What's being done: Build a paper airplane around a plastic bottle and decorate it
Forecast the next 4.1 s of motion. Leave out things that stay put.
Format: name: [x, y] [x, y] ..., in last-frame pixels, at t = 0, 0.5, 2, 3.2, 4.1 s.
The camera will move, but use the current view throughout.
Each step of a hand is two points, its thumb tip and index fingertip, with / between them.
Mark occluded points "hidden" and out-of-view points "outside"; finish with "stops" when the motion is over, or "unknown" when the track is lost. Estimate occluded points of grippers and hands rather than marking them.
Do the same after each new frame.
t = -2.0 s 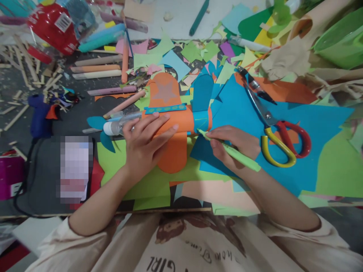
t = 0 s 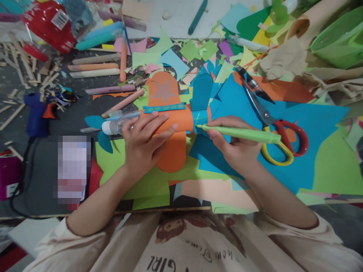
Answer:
light green marker pen: [239, 133] [236, 137] [249, 135] [232, 140] [286, 151]
right hand: [208, 131]/[204, 131] [204, 134]/[201, 136] [215, 131]/[212, 134] [207, 136]/[202, 131] [233, 138]/[227, 139]

